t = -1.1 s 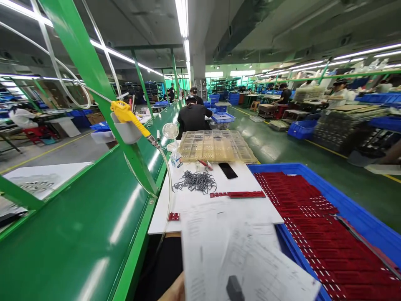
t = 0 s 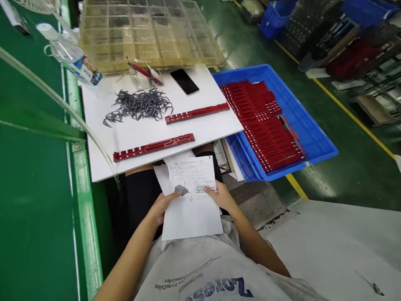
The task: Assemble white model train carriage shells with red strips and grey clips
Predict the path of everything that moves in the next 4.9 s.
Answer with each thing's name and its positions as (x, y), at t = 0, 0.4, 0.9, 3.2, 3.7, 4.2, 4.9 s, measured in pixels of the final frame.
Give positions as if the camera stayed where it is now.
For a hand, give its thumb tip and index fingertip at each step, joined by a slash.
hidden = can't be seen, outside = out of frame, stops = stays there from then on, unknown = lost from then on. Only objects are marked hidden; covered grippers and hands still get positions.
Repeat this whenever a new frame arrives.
stack of printed paper sheets: (190, 197) (205, 188) (222, 187) hidden hidden hidden hidden
left hand: (184, 194)/(181, 189) (195, 193)/(192, 185) (195, 184)/(196, 182) (175, 185)/(171, 187) (170, 187)/(167, 191) (170, 188)/(168, 191) (174, 189)/(174, 187)
right hand: (204, 188)/(201, 182) (258, 192)/(229, 184) (241, 194)/(242, 190) unknown

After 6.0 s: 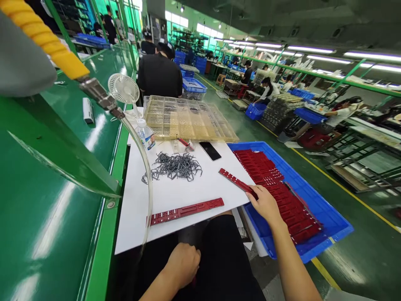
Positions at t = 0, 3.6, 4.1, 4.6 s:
red plastic strip: (239, 183) (231, 159) stops
white model train carriage shell: (88, 110) hidden (29, 263) outside
right hand: (247, 192)/(246, 186) (210, 168)/(216, 177) (204, 160)/(209, 165) unknown

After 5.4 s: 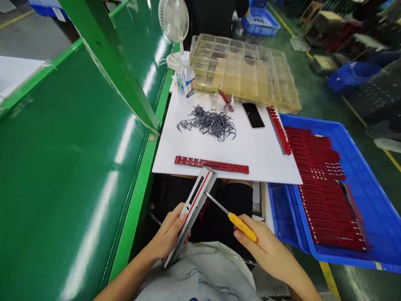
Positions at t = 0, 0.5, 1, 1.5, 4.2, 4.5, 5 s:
white model train carriage shell: (190, 211) (186, 204) (185, 203) (186, 205) (233, 211) (240, 198) (233, 187)
yellow air blow gun: (242, 227) (223, 249) (235, 231) (238, 234) outside hidden hidden
left hand: (186, 212)/(191, 218) (182, 206)/(183, 218) (182, 205)/(184, 217) (184, 205)/(184, 219) (192, 217)/(194, 196) (188, 207)/(186, 188) (185, 191)/(180, 179)
right hand: (234, 233)/(236, 237) (221, 253)/(230, 257) (224, 239)/(231, 247) (228, 240)/(233, 245) unknown

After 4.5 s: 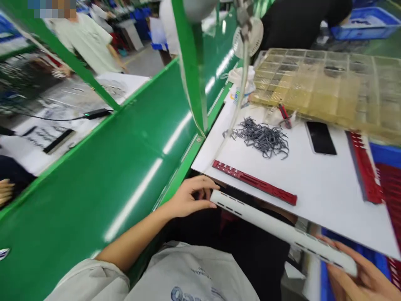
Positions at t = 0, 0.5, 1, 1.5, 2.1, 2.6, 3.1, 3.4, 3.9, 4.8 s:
red plastic strip: (253, 181) (253, 181) (253, 181) (253, 181) (253, 181) hidden hidden hidden (266, 195) (267, 197)
white model train carriage shell: (279, 229) (272, 212) (321, 235) (267, 183) (263, 182) (260, 179) (256, 177) (265, 185) (277, 185) (274, 187)
left hand: (219, 210)/(221, 192) (219, 195)/(217, 182) (229, 237)/(246, 221) (221, 166)/(229, 160) (219, 166)/(232, 161) (219, 167)/(233, 161) (218, 170)/(230, 158) (226, 182)/(240, 171) (239, 189)/(240, 177) (239, 194)/(237, 181)
right hand: (317, 257)/(330, 245) (315, 241)/(334, 229) outside (308, 205)/(318, 195) (304, 204)/(310, 194) (298, 202)/(300, 190) (300, 193)/(297, 185) (287, 194)/(293, 174) (248, 186)/(253, 176) (245, 191)/(248, 179)

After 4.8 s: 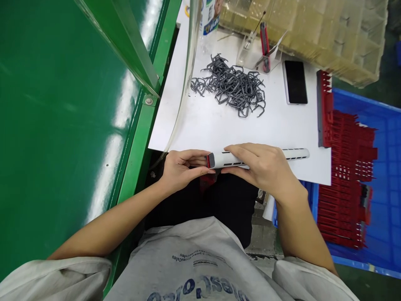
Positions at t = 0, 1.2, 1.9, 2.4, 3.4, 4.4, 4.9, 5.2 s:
white model train carriage shell: (257, 157) (252, 164) (239, 160) (239, 159) (239, 157) (242, 158) (264, 150) (263, 153)
left hand: (216, 175)/(211, 156) (211, 180)/(221, 155) (200, 171)/(207, 149) (204, 168)/(210, 146) (201, 165)/(206, 144) (204, 160)/(210, 138) (215, 156)/(211, 142) (218, 163)/(216, 154)
right hand: (222, 168)/(224, 150) (227, 175)/(237, 152) (240, 171)/(249, 148) (244, 171)/(254, 150) (274, 171)/(281, 145) (286, 171)/(295, 150) (218, 155)/(215, 140) (220, 162)/(217, 148)

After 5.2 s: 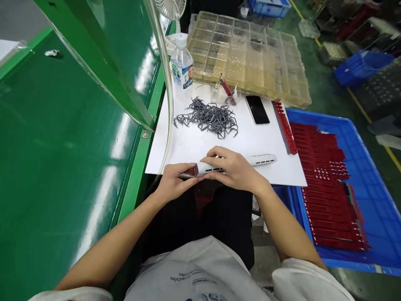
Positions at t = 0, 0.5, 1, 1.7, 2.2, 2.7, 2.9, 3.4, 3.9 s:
red plastic strip: (229, 171) (229, 171) (225, 158) (225, 157) (225, 157) (225, 157) hidden hidden hidden
white model train carriage shell: (235, 165) (237, 164) (312, 125) (271, 213) (248, 162) (237, 155) (235, 155) (235, 188) (235, 206)
left hand: (203, 177)/(201, 170) (201, 174)/(202, 167) (197, 166)/(196, 161) (228, 249)/(237, 236) (201, 173)/(210, 159) (207, 167)/(212, 154) (203, 166)/(211, 154) (194, 203)/(202, 180) (188, 222)/(197, 199)
right hand: (203, 176)/(200, 165) (210, 176)/(204, 163) (293, 129)/(307, 106) (315, 197)/(327, 194) (286, 166)/(281, 150) (267, 154)/(263, 144) (263, 154)/(259, 145) (286, 175)/(269, 174) (234, 224)/(236, 189)

